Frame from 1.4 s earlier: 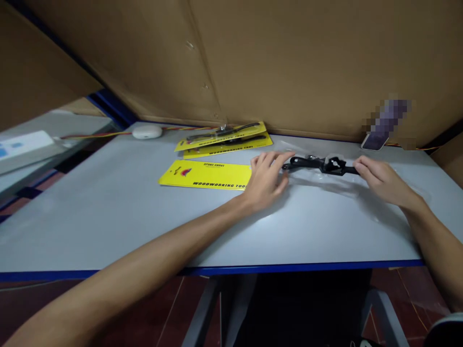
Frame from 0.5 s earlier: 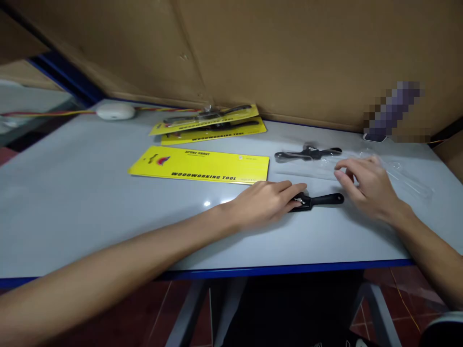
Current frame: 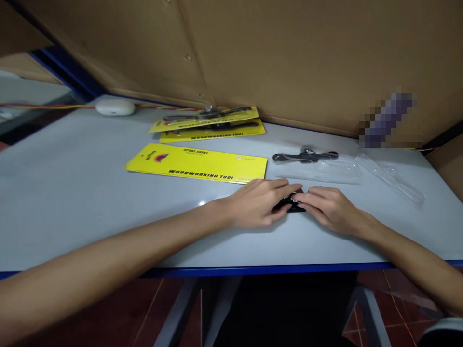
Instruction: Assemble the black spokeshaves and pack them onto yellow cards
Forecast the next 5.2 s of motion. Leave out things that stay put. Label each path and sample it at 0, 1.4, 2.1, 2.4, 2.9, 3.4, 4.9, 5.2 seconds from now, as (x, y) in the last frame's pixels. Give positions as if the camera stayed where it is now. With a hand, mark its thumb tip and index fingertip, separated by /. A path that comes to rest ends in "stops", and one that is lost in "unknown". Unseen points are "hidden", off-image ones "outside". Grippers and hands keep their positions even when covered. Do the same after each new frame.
black spokeshave: (293, 202) (296, 197) stops
right hand: (302, 204)/(292, 202) (305, 193)/(296, 193) (303, 199)/(292, 198) (295, 201)/(296, 195) (297, 200)/(294, 201) (305, 197)/(300, 202) (308, 187)/(303, 185) (305, 194)/(298, 194)

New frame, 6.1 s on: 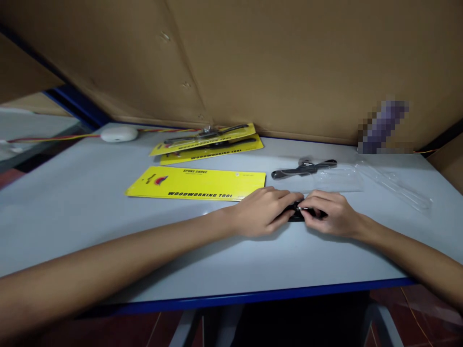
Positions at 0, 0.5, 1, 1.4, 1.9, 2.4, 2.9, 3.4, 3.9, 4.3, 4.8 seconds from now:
left hand: (293, 211)/(302, 201) (292, 213)/(302, 200) (291, 215)/(300, 200) (296, 219)/(301, 197) (295, 218)/(300, 201) (293, 217)/(302, 197) (294, 218)/(303, 193) (295, 218)/(287, 209) (295, 218)/(287, 209) (295, 217)/(289, 207) (294, 218)/(294, 199)
right hand: (305, 208)/(300, 213) (305, 209)/(303, 214) (299, 208)/(302, 213) (305, 211)/(299, 209) (301, 211)/(293, 209) (302, 218)/(297, 217) (310, 219)/(306, 215) (312, 214)/(311, 216) (311, 215)/(310, 219) (314, 214)/(292, 208) (311, 213)/(298, 210)

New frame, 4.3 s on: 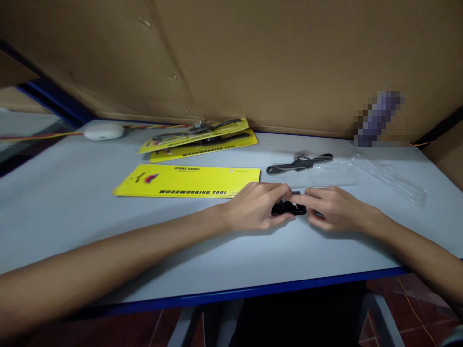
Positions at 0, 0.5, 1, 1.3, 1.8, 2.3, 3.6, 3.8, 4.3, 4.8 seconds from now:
black spokeshave: (294, 206) (293, 207) (294, 204) (293, 205) (293, 206) (290, 202) (294, 206) (300, 209) (321, 164) (311, 165)
clear plastic blister cover: (318, 175) (318, 175) (318, 175) (318, 175) (318, 175) (318, 175) (318, 175) (318, 175) (318, 175) (309, 173)
left hand: (290, 212)/(284, 202) (289, 213)/(290, 194) (288, 205)/(295, 192) (289, 210)/(294, 194) (290, 213)/(292, 197) (290, 209)/(289, 197) (291, 213)/(298, 198) (289, 210)/(297, 207) (260, 172)/(265, 154) (266, 176)/(270, 161)
right hand: (309, 208)/(288, 203) (306, 207)/(294, 205) (307, 204)/(296, 207) (301, 206)/(297, 206) (299, 206)/(291, 205) (294, 201)/(293, 203) (297, 213)/(297, 198) (308, 210)/(311, 208) (336, 167)/(331, 161) (334, 160)/(335, 160)

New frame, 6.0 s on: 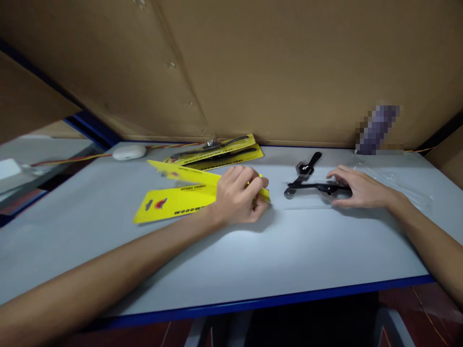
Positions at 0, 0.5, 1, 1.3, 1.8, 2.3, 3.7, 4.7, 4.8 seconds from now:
black spokeshave: (328, 188) (338, 182) (333, 186) (335, 185) (325, 195) (331, 191) (317, 201) stops
clear plastic blister cover: (326, 196) (336, 190) (332, 192) (332, 191) (325, 203) (328, 198) (319, 209) (330, 204) (330, 204)
yellow backing card: (208, 179) (238, 176) (236, 185) (230, 194) (243, 193) (226, 210) (250, 211) (266, 209) (266, 209)
left hand: (259, 195)/(264, 190) (264, 191)/(278, 191) (278, 196)/(289, 187) (280, 199)/(289, 188) (278, 207)/(294, 201) (272, 203)/(281, 195) (291, 258)/(312, 214) (257, 223)/(281, 197) (227, 195)/(246, 178)
right hand: (330, 202)/(326, 181) (341, 196)/(336, 177) (333, 198)/(330, 181) (334, 196)/(331, 180) (328, 206)/(321, 187) (333, 202)/(326, 183) (318, 217)/(311, 197) (334, 224)/(318, 184) (340, 201)/(327, 179)

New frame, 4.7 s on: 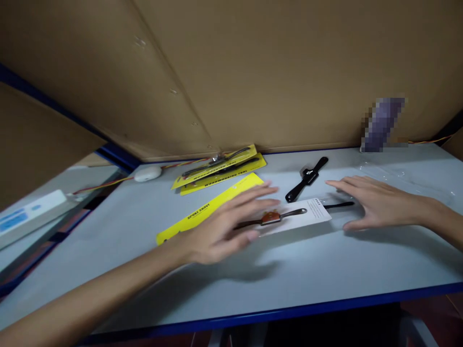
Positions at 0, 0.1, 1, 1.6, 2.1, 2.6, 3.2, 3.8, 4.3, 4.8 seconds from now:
black spokeshave: (326, 206) (326, 206) (344, 227) (337, 194) (300, 171) (265, 150) (238, 183) stops
clear plastic blister cover: (335, 212) (335, 212) (352, 242) (340, 205) (300, 177) (263, 152) (237, 183) stops
clear plastic blister cover: (407, 182) (407, 182) (407, 182) (407, 182) (407, 182) (407, 182) (407, 182) (407, 182) (398, 192) (336, 191)
yellow backing card: (269, 220) (269, 220) (271, 222) (272, 205) (276, 209) (251, 158) (225, 191) stops
yellow backing card: (208, 209) (208, 209) (208, 209) (208, 209) (208, 209) (197, 217) (215, 233) (212, 234) (208, 233) (208, 233)
left hand: (261, 235)/(283, 207) (231, 209)/(249, 190) (226, 200)/(220, 203) (236, 181)/(237, 184) (239, 173)/(250, 179) (231, 176)/(228, 188) (281, 230)/(276, 240) (288, 227)/(295, 206) (291, 223)/(296, 197) (276, 205)/(282, 187)
right hand: (341, 230)/(323, 188) (346, 205)/(332, 182) (350, 230)/(366, 230) (365, 176)/(352, 181) (326, 201)/(322, 193) (297, 157)/(291, 150) (267, 183)/(255, 180) (370, 160)/(377, 157) (402, 184)/(400, 173) (359, 176)/(355, 161)

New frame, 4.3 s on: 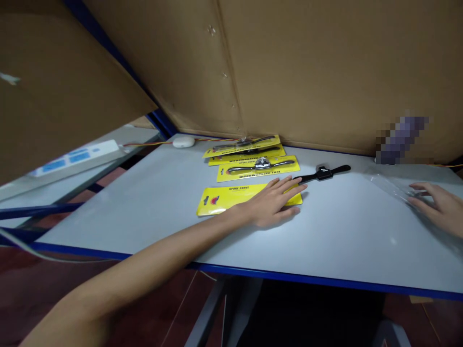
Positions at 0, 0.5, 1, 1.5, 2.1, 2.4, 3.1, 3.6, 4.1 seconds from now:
black spokeshave: (323, 173) (323, 173) (316, 176) (319, 181) (318, 179) (317, 180) (315, 181) (317, 176) (317, 177)
clear plastic blister cover: (405, 198) (363, 168) (321, 171) (322, 180) (320, 176) (316, 178) (316, 180) (318, 175) (318, 177)
left hand: (300, 210)/(308, 190) (291, 191)/(297, 178) (277, 184)/(283, 174) (281, 189)/(286, 178) (281, 191)/(287, 177) (282, 190)/(287, 177) (285, 190)/(287, 178) (291, 183)/(288, 175) (288, 174)/(290, 175)
right hand: (410, 199)/(410, 189) (370, 182)/(369, 169) (325, 189)/(321, 168) (331, 190)/(327, 179) (334, 181)/(325, 178) (335, 181)/(327, 180) (320, 185)/(321, 180) (320, 179)/(319, 180) (320, 184)/(318, 182)

